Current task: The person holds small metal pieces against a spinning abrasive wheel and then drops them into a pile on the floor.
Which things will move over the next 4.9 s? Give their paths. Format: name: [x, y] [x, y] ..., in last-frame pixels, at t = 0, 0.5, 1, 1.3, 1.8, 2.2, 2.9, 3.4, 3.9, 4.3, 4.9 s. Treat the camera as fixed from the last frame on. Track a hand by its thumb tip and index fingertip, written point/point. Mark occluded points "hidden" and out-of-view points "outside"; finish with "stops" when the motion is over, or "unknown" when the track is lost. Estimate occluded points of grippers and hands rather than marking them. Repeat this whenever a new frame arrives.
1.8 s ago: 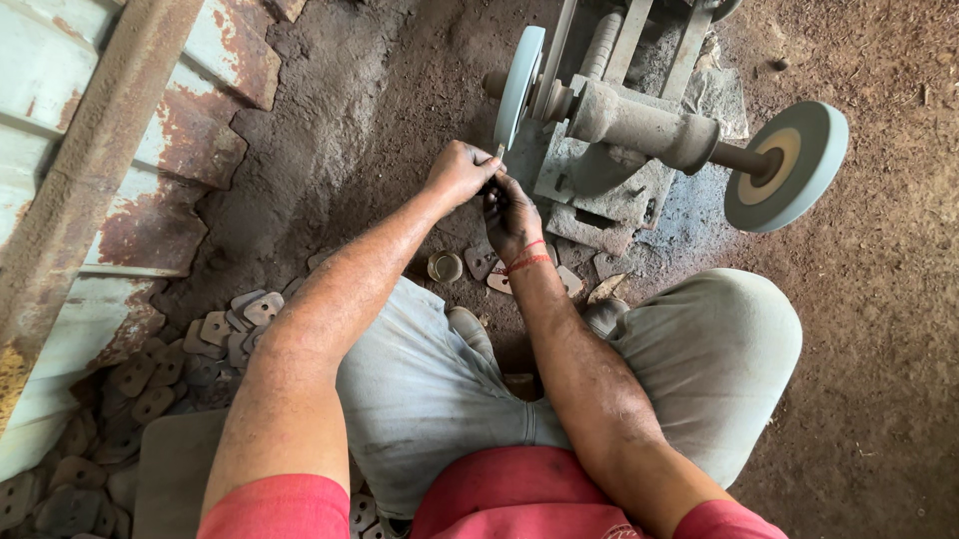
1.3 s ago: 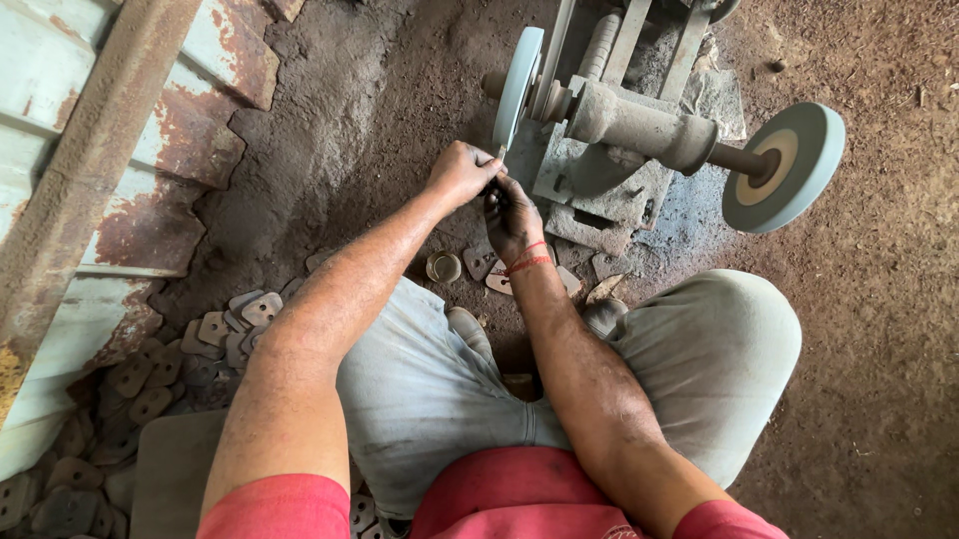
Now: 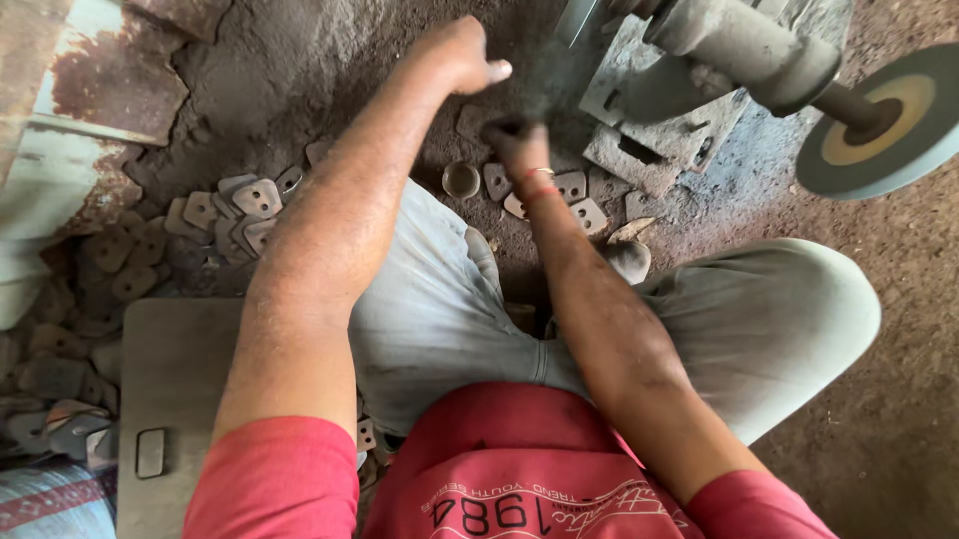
small metal bar: hidden hidden hidden hidden [475, 100] [526, 75] [536, 80] [535, 65] [532, 74] [534, 71] [480, 107]
left hand: [510, 69]/[472, 50] [476, 29]/[441, 52] [479, 38]/[452, 62] [473, 45]/[452, 67] [481, 58]/[455, 71] [509, 46]/[482, 61] [495, 71]/[473, 68] [518, 81]/[523, 63] [516, 90]/[527, 67] [519, 89]/[525, 66] [492, 81]/[471, 72]
right hand: [487, 131]/[488, 127] [444, 192]/[445, 197] [443, 183]/[444, 190] [452, 161]/[454, 155] [473, 113]/[474, 123] [515, 93]/[517, 96] [525, 90]/[522, 89] [516, 90]/[521, 84] [515, 92]/[526, 87] [515, 91]/[519, 87] [493, 125]/[490, 123]

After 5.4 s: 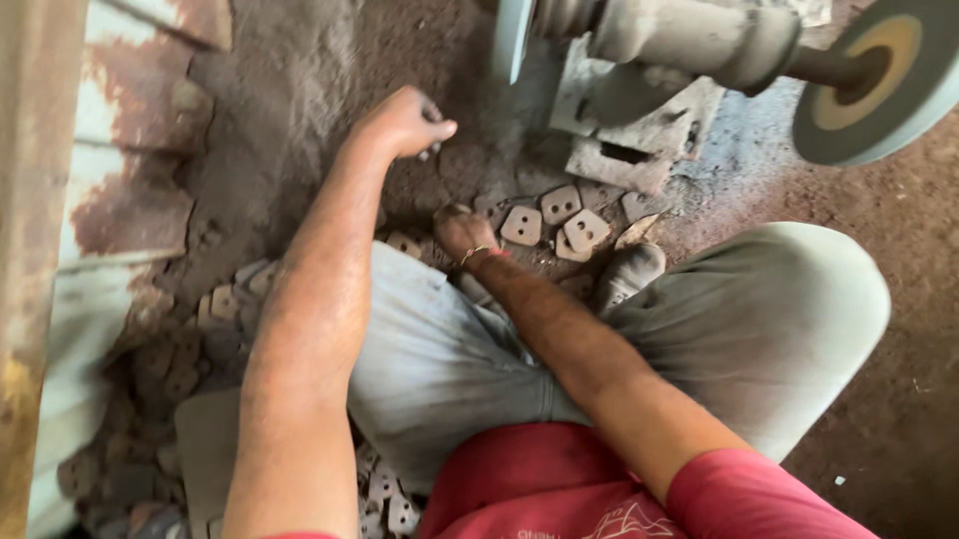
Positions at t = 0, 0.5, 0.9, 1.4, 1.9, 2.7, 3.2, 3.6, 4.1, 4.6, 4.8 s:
small metal bar: [465, 128] [478, 109] [490, 91] [500, 80] [508, 80] [507, 80] [504, 82] [500, 78] [498, 77] [502, 75] [505, 75]
left hand: [454, 128]/[437, 138] [454, 121]/[438, 131] [489, 105]/[486, 110] [497, 96]/[502, 93] [504, 98]/[508, 97] [503, 98]/[503, 98] [499, 95]/[499, 95] [493, 95]/[494, 95] [493, 91]/[491, 87] [497, 90]/[491, 89] [501, 89]/[499, 88]
right hand: [445, 227]/[445, 227] [451, 210]/[453, 207] [492, 125]/[487, 110] [503, 118]/[497, 108] [516, 111]/[510, 108] [514, 110]/[507, 107] [508, 109]/[502, 105] [503, 106]/[497, 105] [499, 105]/[496, 103] [502, 104]/[499, 104] [508, 103]/[507, 104]

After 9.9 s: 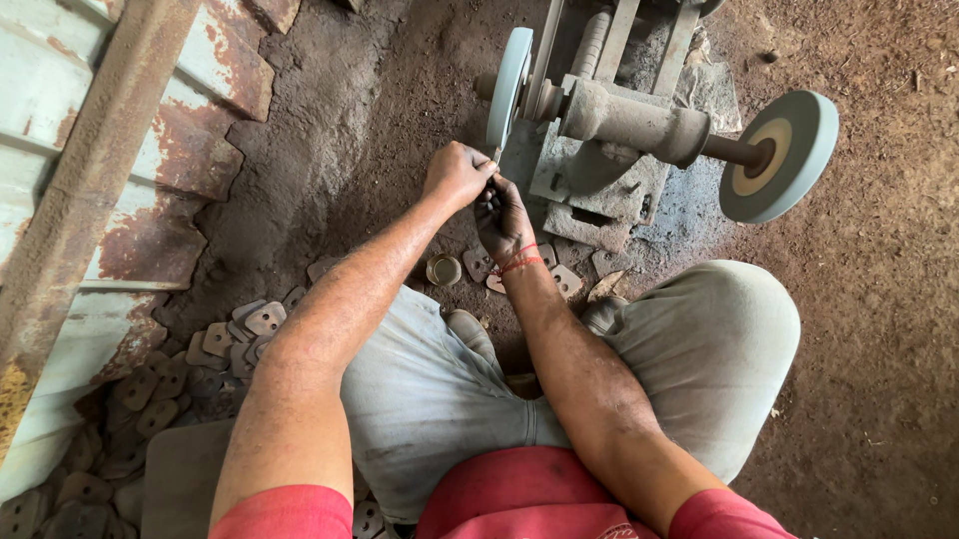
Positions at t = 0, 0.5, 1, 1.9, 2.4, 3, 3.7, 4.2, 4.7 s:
left hand: [495, 166]/[492, 168] [494, 165]/[492, 167] [494, 165]/[493, 168] [494, 165]/[492, 167] [495, 165]/[492, 165] [494, 164]/[492, 166] [492, 174]/[474, 181] [430, 148]/[420, 166] [432, 151]/[422, 170]
right hand: [499, 176]/[497, 178] [498, 176]/[497, 178] [498, 175]/[496, 177] [497, 176]/[497, 179] [499, 175]/[497, 178] [498, 174]/[496, 176] [494, 189]/[490, 192] [440, 275]/[443, 277] [439, 287]/[440, 292]

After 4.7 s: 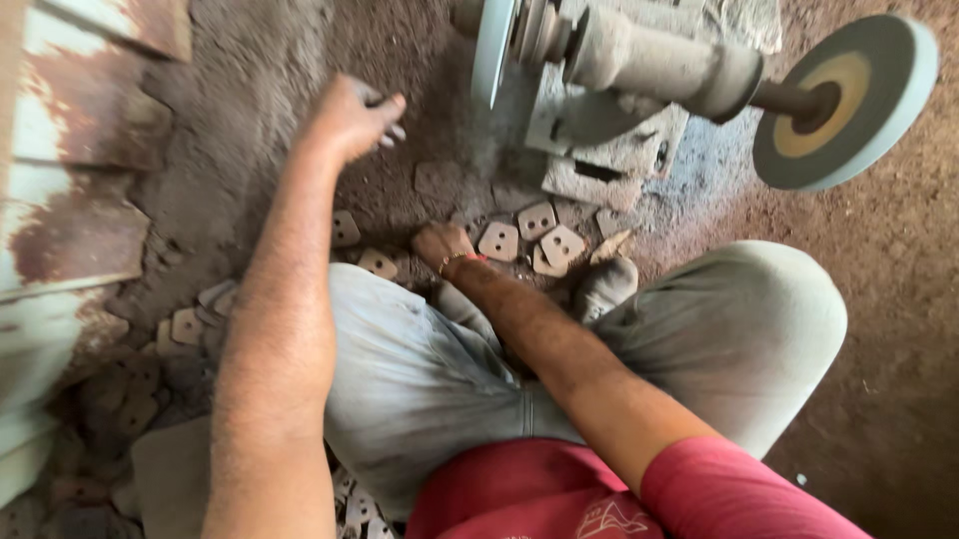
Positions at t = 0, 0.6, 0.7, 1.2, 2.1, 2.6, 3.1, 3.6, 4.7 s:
small metal bar: hidden [412, 122] [424, 114] [427, 113] [434, 118] [439, 122] [438, 124] [435, 122] [427, 121]
left hand: [403, 100]/[392, 124] [422, 128]/[410, 144] [434, 131]/[427, 137] [426, 137]/[427, 109] [430, 138]/[430, 114] stops
right hand: [426, 246]/[428, 250] [426, 149]/[431, 134] [427, 148]/[428, 135] [437, 135]/[435, 121] [443, 135]/[441, 122] [468, 115]/[450, 121] [462, 108]/[445, 119] [460, 115]/[444, 117] [452, 121]/[445, 119]

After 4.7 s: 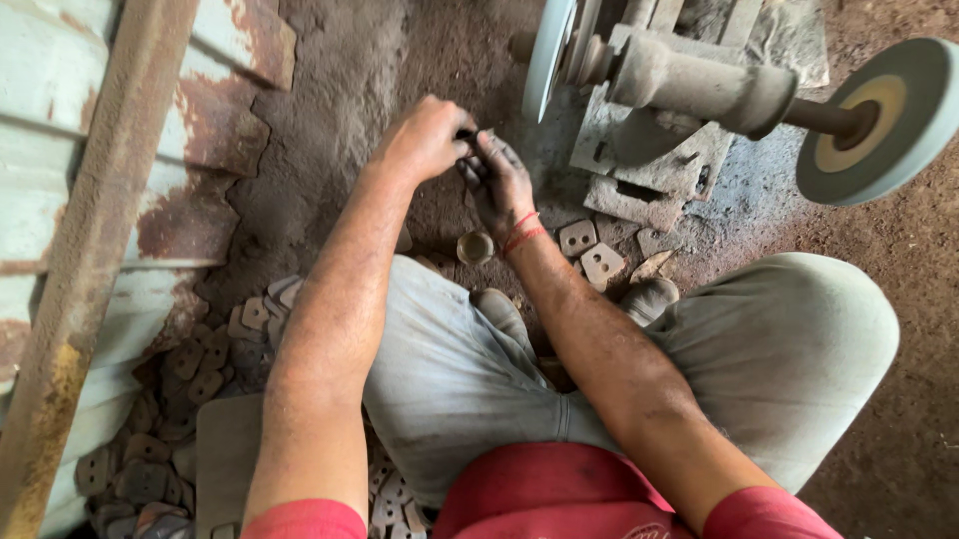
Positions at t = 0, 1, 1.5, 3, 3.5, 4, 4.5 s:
small metal bar: [466, 135] hidden hidden [525, 117] stops
left hand: [465, 147]/[472, 129] [470, 165]/[463, 164] [462, 169]/[444, 169] [527, 125]/[524, 133] stops
right hand: [488, 136]/[483, 135] [470, 256]/[471, 259] [476, 197]/[480, 201] [533, 145]/[527, 141] stops

